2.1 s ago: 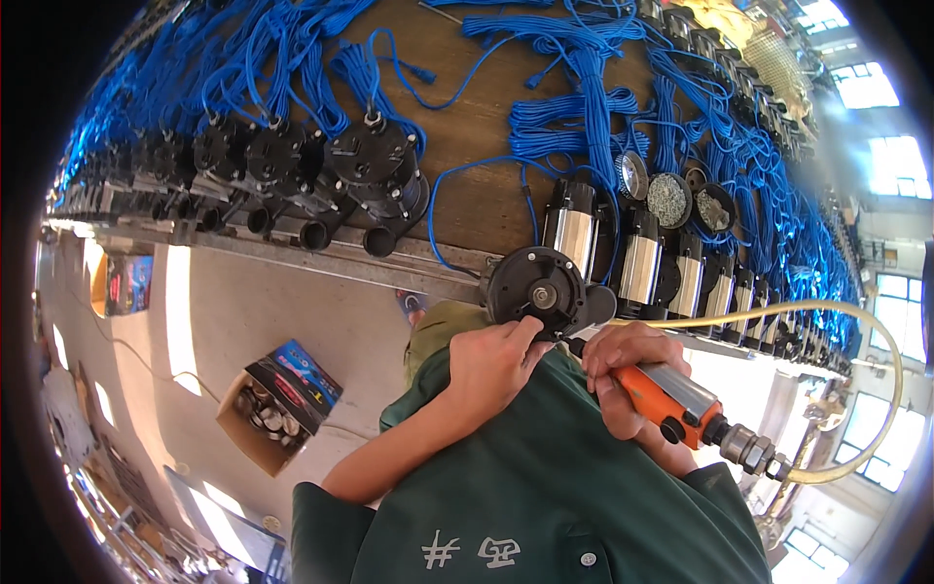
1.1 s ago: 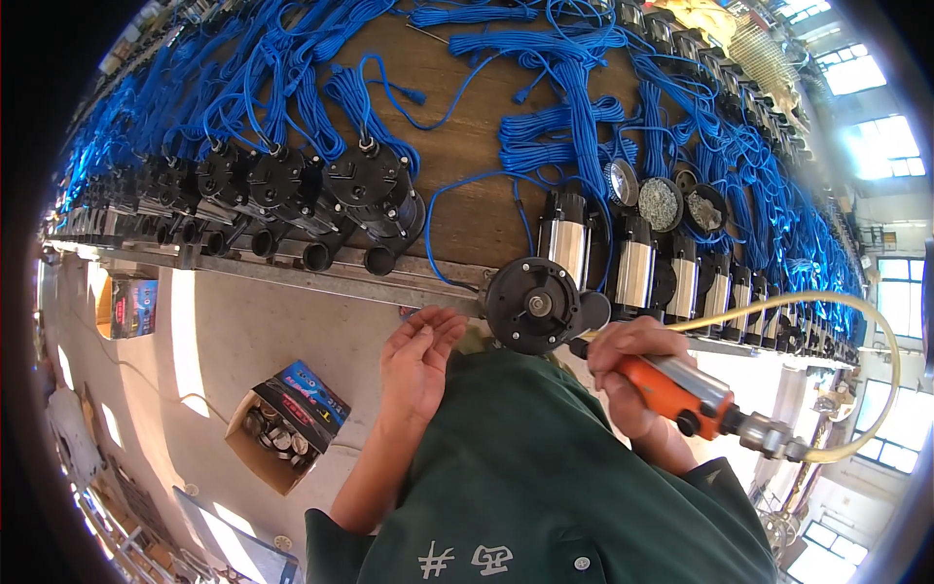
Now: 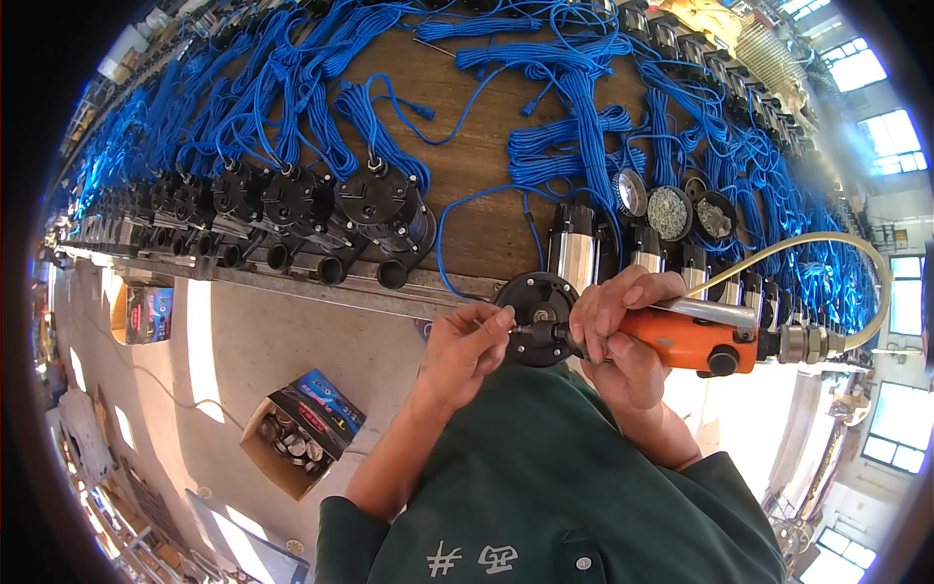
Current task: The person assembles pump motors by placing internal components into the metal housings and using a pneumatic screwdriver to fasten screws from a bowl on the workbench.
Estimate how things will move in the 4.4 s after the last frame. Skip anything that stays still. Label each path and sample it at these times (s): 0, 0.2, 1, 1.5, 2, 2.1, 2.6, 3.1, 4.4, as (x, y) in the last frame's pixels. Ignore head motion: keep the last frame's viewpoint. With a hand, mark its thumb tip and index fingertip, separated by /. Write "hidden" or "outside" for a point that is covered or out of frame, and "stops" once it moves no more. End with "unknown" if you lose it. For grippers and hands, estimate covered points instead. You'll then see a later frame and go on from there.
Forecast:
orange pneumatic screwdriver: (689, 337) (645, 319) (602, 311) (713, 326) (716, 332) (723, 344) (686, 343) (683, 358) (743, 371)
round slotted steel cover: (630, 193) (630, 193) (630, 193) (630, 193) (630, 193) (630, 193) (630, 193) (630, 193) (548, 321)
left hand: (504, 312)/(511, 320) (506, 316)/(513, 306) (480, 317)/(472, 302) (486, 310)/(483, 312) (522, 297)/(532, 313) (540, 300)/(547, 314) (578, 360)/(578, 300) (570, 341)/(554, 265) (560, 367)/(525, 276)
right hand: (609, 329)/(637, 291) (574, 313)/(594, 278) (536, 311)/(539, 274) (626, 318)/(661, 274) (646, 333)/(672, 292) (657, 339)/(681, 300) (632, 329)/(651, 302) (642, 339)/(646, 316) (717, 356)/(730, 334)

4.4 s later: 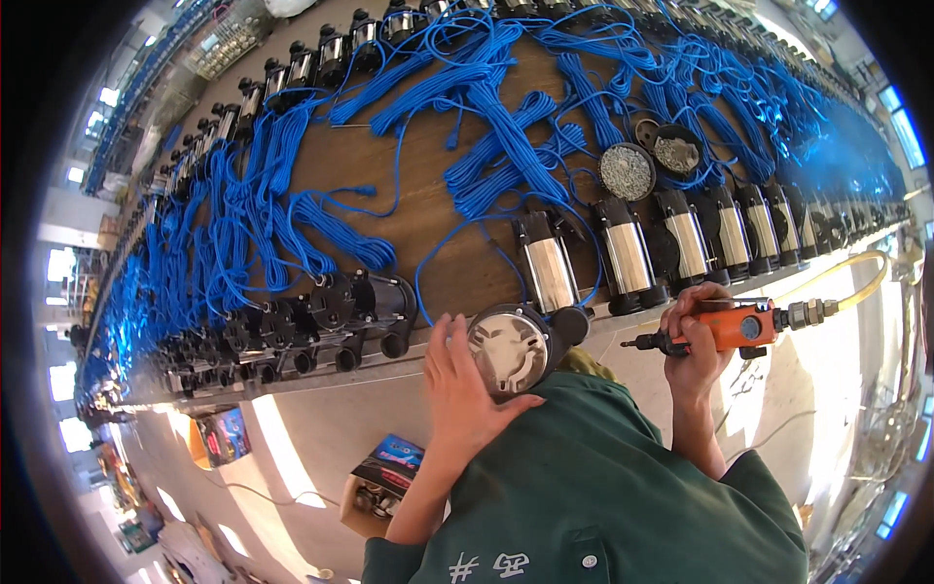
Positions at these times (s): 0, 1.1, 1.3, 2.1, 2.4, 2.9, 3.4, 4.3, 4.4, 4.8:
orange pneumatic screwdriver: (727, 326) (711, 316) (711, 318) (724, 315) (741, 352) (759, 386) (756, 382) (803, 345) (815, 338) (769, 320)
left hand: (534, 387)/(462, 325) (532, 380)/(471, 322) (535, 380)/(471, 325) (540, 366)/(480, 303) (621, 192)/(624, 183) (623, 164)/(624, 159) (647, 140)/(649, 139) (650, 172)/(646, 175) (619, 206)/(620, 208) (532, 293)/(546, 293)
right hand: (690, 321)/(698, 290) (670, 320)/(675, 291) (671, 321)/(675, 292) (684, 317)/(690, 289) (710, 341)/(723, 322) (740, 370)/(749, 360) (738, 366)/(747, 358) (778, 323)/(790, 308) (783, 314)/(800, 295) (707, 313)/(728, 259)

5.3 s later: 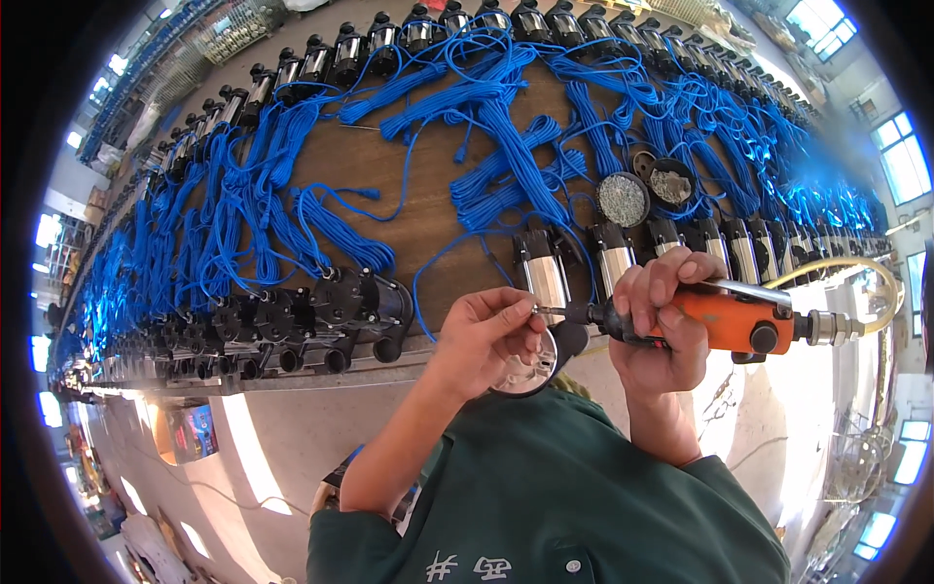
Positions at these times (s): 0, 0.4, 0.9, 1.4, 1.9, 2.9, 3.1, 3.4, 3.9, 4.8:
orange pneumatic screwdriver: (730, 318) (701, 349) (729, 339) (703, 337) (627, 307) (596, 305) (638, 327) (625, 356) (621, 346) (606, 358)
pump motor with black end housing: (543, 355) (543, 355) (543, 355) (543, 355) (509, 353) stops
left hand: (524, 298)/(535, 305) (527, 319)/(534, 335) (463, 319)/(478, 303) (497, 337)/(518, 337) (522, 379)/(469, 316) (498, 374)/(456, 337) (428, 375)/(427, 354) (445, 373)/(459, 358) (465, 376)/(479, 367) (501, 391)/(500, 373)
right hand: (673, 317)/(690, 270) (640, 344)/(663, 310) (676, 338)/(694, 294) (634, 347)/(659, 302) (566, 313)/(578, 275) (527, 313)/(529, 273) (568, 333)/(571, 282) (546, 366)/(558, 323) (552, 364)/(557, 322) (542, 374)/(545, 342)

